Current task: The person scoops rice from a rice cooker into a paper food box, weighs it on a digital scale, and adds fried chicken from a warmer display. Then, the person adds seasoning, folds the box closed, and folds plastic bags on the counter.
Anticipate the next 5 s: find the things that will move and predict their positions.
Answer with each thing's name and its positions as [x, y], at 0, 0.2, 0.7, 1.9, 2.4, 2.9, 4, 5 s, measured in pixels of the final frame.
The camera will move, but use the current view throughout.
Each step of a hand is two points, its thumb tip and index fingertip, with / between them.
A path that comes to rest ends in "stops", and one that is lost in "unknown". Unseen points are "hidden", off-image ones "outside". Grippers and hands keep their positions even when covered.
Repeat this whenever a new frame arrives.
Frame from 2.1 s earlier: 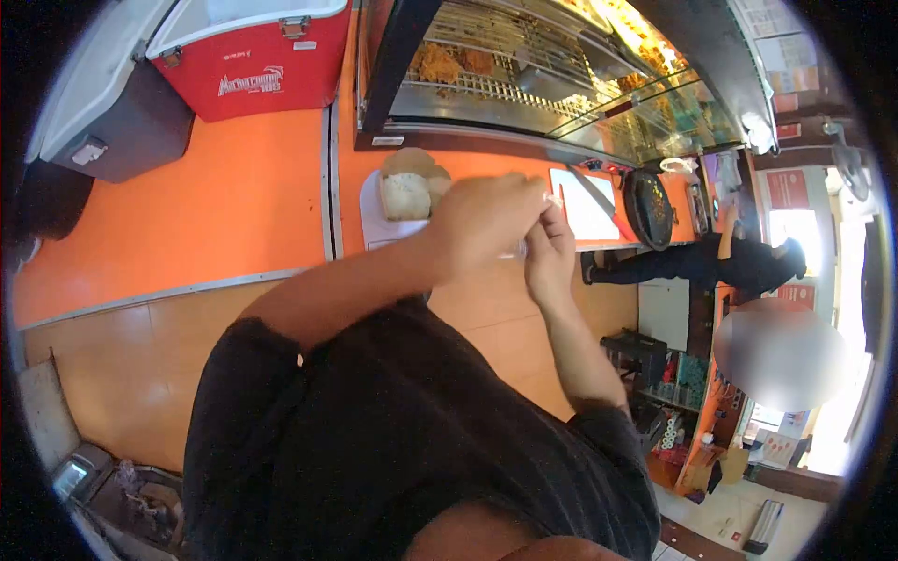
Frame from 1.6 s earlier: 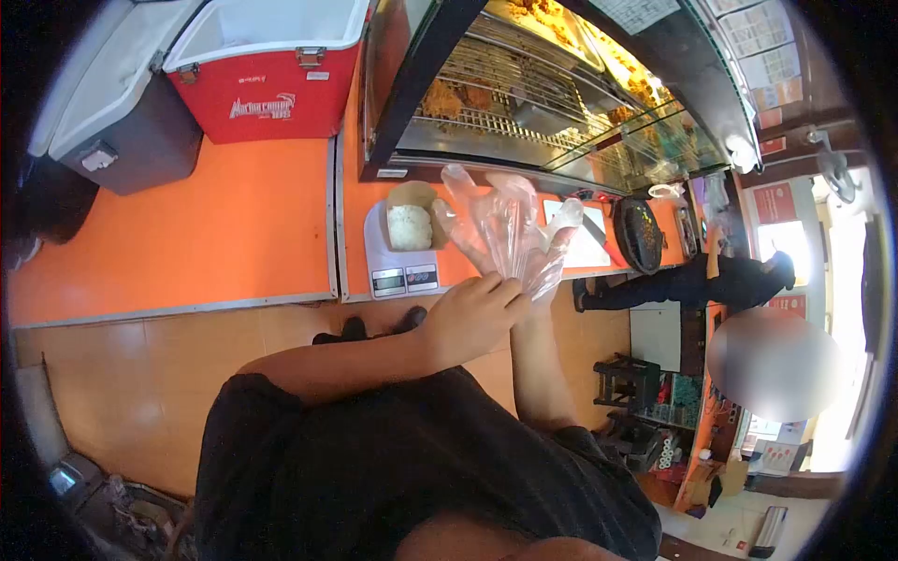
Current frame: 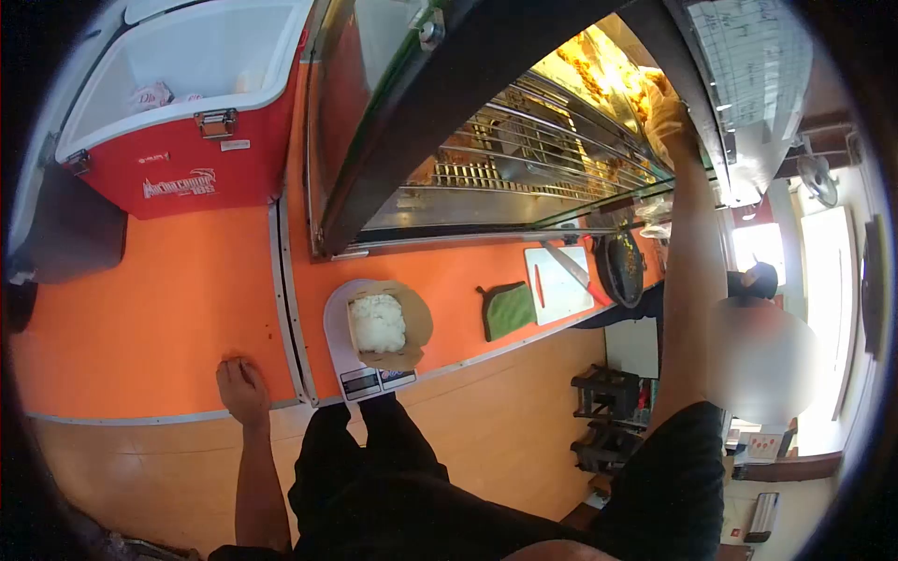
handful of fried chicken pieces: hidden hidden [655, 110] [614, 205] [461, 338] [379, 343] stops
clear plastic glove: [665, 118] [671, 125] [673, 121] [616, 272] [492, 398] [410, 339] [624, 281] [661, 114]
right hand: [653, 76]/[652, 71] [663, 91]/[673, 82] [668, 98]/[664, 88] [622, 206]/[605, 200] [485, 334]/[457, 337] [376, 348]/[382, 331] [603, 231]/[600, 218] [639, 102]/[639, 99]

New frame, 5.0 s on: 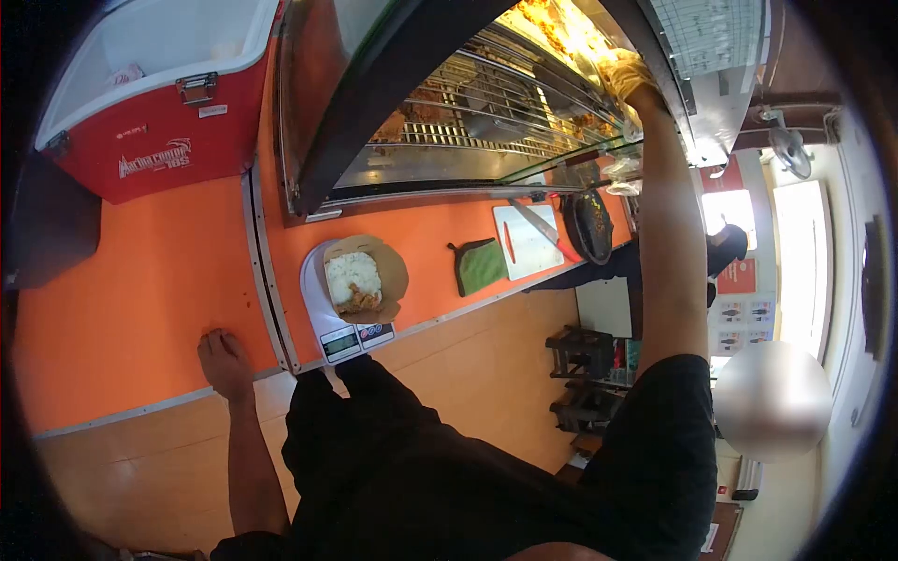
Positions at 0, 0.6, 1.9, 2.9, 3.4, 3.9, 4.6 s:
handful of fried chicken pieces: hidden hidden hidden hidden hidden [621, 59] [455, 236]
clear plastic glove: [626, 76] [631, 90] [631, 80] [645, 84] [637, 77] [641, 84] [478, 292]
right hand: [603, 64]/[604, 61] [602, 71]/[604, 70] [604, 63]/[604, 55] [624, 66]/[631, 62] [614, 57]/[613, 55] [638, 54]/[646, 52] [482, 230]/[445, 217]

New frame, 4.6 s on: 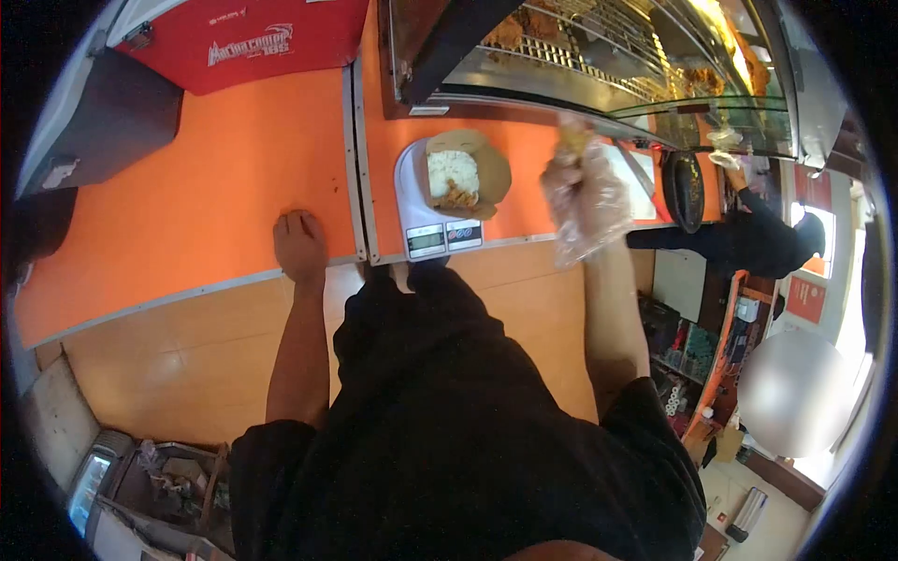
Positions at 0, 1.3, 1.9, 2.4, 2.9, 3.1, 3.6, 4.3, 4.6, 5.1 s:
handful of fried chicken pieces: [572, 137] [452, 193] hidden hidden hidden hidden hidden hidden hidden hidden
clear plastic glove: [588, 199] [506, 170] [511, 179] [575, 154] [502, 180] [505, 177] [604, 176] [659, 200] [649, 182] [503, 302]
left hand: [307, 215]/[301, 215] [305, 215]/[299, 216] [307, 215]/[300, 216] [307, 216]/[301, 216] [307, 215]/[301, 217] [305, 215]/[300, 217] [305, 215]/[299, 217] [306, 214]/[299, 215] [305, 215]/[299, 216] [351, 239]/[361, 230]
right hand: [601, 136]/[564, 119] [461, 181]/[458, 178] [468, 183]/[466, 177] [533, 135]/[518, 138] [479, 193]/[475, 175] [488, 198]/[474, 176] [559, 148]/[543, 140] [635, 152]/[623, 148] [640, 134]/[626, 129] [512, 263]/[435, 251]

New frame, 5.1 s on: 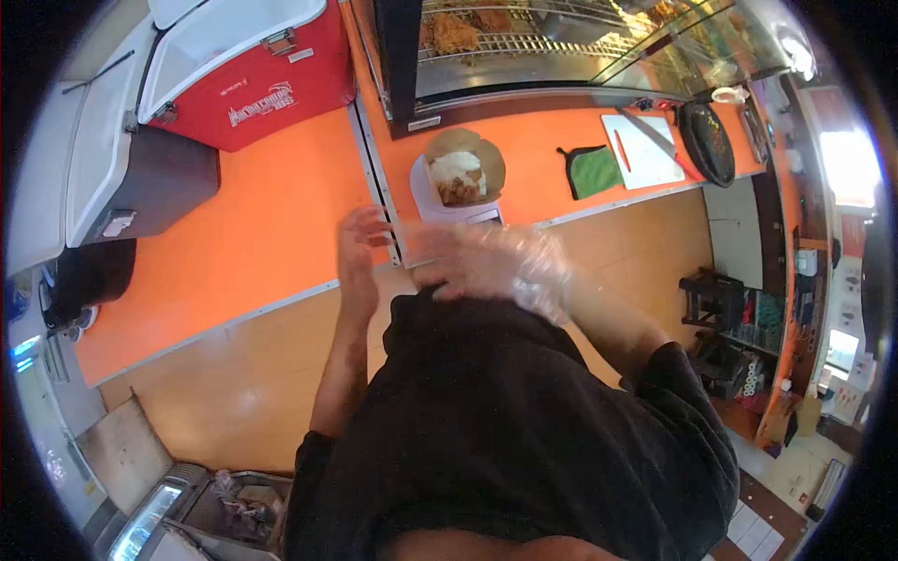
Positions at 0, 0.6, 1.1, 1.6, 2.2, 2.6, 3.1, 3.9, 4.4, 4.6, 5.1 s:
brown paper food box: [463, 170] [463, 170] [463, 170] [463, 170] [463, 170] [463, 170] [463, 170] [461, 168] [581, 152] [631, 151] [701, 134]
clear plastic glove: [498, 266] [523, 168] [579, 127] [491, 25] [474, 11] [453, 5] [472, 33] stops
sliding glass warmer door: [673, 59] [673, 59] [673, 59] [663, 41] [603, 29] [550, 18] [534, 21] [526, 10] stops
left hand: [359, 235]/[371, 229] [521, 221]/[518, 170] [549, 104]/[540, 98] [432, 28]/[433, 26] [421, 13]/[410, 25] [405, 38]/[394, 38] [357, 146]/[324, 153] [425, 187]/[425, 187] [542, 155]/[538, 157] [607, 140]/[599, 138] [686, 126]/[676, 120]
right hand: [472, 217]/[420, 228] [549, 165]/[496, 134] [545, 183]/[547, 143] [660, 51]/[675, 46] [561, 27]/[554, 15] [467, 42]/[444, 28] [483, 108]/[459, 76] [487, 159]/[475, 147] [605, 148]/[594, 143] [645, 151]/[635, 139] [714, 139]/[701, 131]

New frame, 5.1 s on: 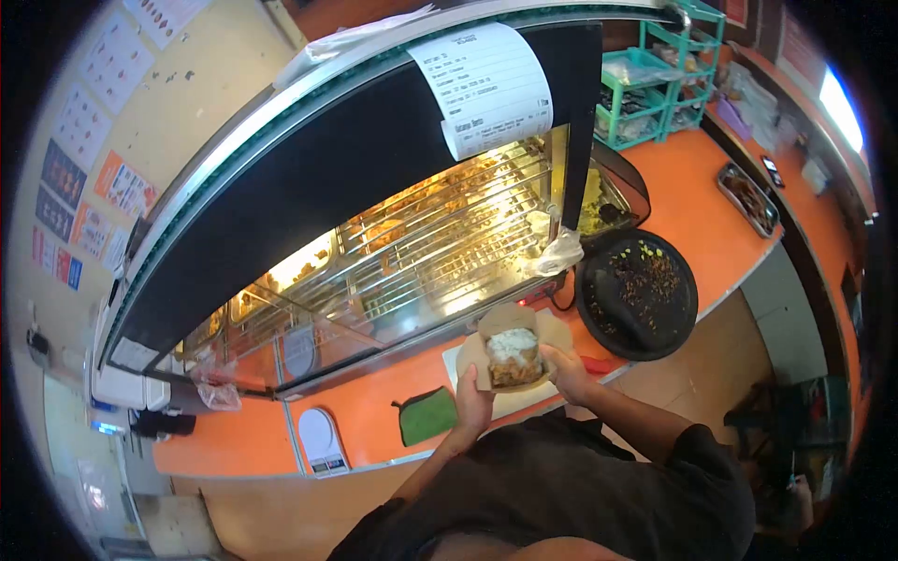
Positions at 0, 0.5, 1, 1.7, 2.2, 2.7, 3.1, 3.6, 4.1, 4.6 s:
brown paper food box: [514, 353] [581, 332] [584, 327] [583, 326] [585, 327] [590, 344] [645, 315] [696, 209] [682, 213] [682, 213]
white order receipt: [485, 90] [485, 90] [497, 117] [495, 122] [487, 121] [479, 99] [478, 102] [478, 102] [478, 102] hidden
left hand: [468, 362]/[482, 346] [486, 220]/[421, 180] [476, 174]/[414, 141] [464, 178]/[411, 141] [460, 181]/[412, 145] [443, 195]/[402, 156] [439, 329]/[428, 311] [548, 338]/[552, 332] [612, 302]/[611, 301] [623, 288]/[623, 293]
right hand: [542, 348]/[533, 339] [602, 337]/[589, 335] [608, 333]/[595, 334] [607, 333]/[591, 328] [609, 336]/[593, 332] [610, 358]/[599, 346] [667, 328]/[656, 320] [708, 213]/[702, 210] [711, 208]/[708, 208] [714, 234]/[708, 234]

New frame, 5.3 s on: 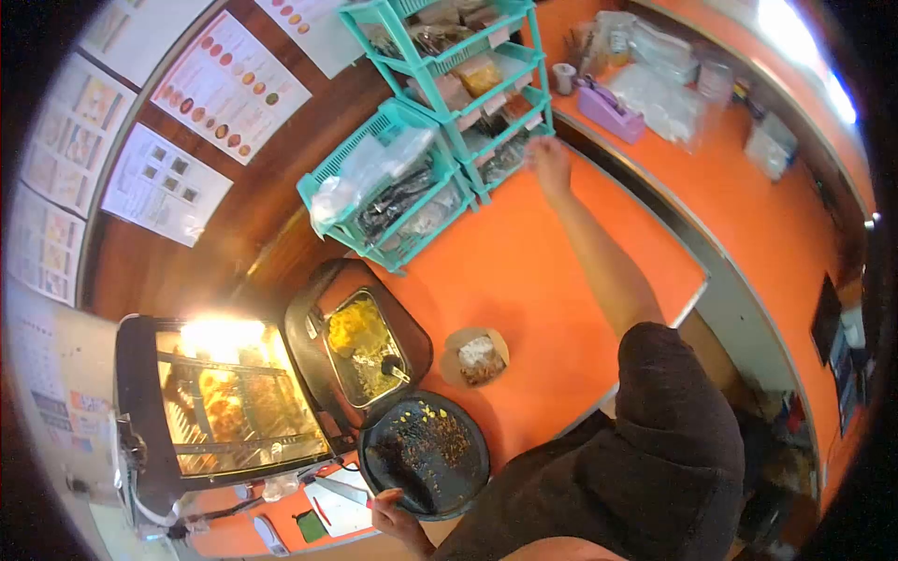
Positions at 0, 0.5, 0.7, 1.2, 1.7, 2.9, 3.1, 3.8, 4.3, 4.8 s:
brown paper food box: [476, 358] [476, 358] [476, 358] [476, 358] [476, 358] [473, 351] [473, 349] [471, 356] [485, 370] [487, 372]
small seasoning packet: [480, 76] [481, 79] [492, 66] [406, 548] [424, 549] [472, 358] hidden hidden hidden hidden
left hand: [370, 500]/[395, 496] [404, 511]/[426, 503] [415, 517]/[436, 506] [484, 529]/[444, 513] [451, 522]/[434, 512] [465, 365]/[461, 364] [476, 369]/[466, 363] [457, 351]/[439, 340] [469, 364]/[465, 363] [471, 372]/[467, 372]
right hand: [532, 143]/[528, 146] [496, 78]/[499, 72] [496, 68]/[496, 56] [515, 478]/[484, 461] [465, 491]/[450, 489] [486, 353]/[489, 340] [486, 362]/[476, 350] [489, 366]/[491, 360] [488, 366]/[488, 366] [487, 368]/[488, 367]

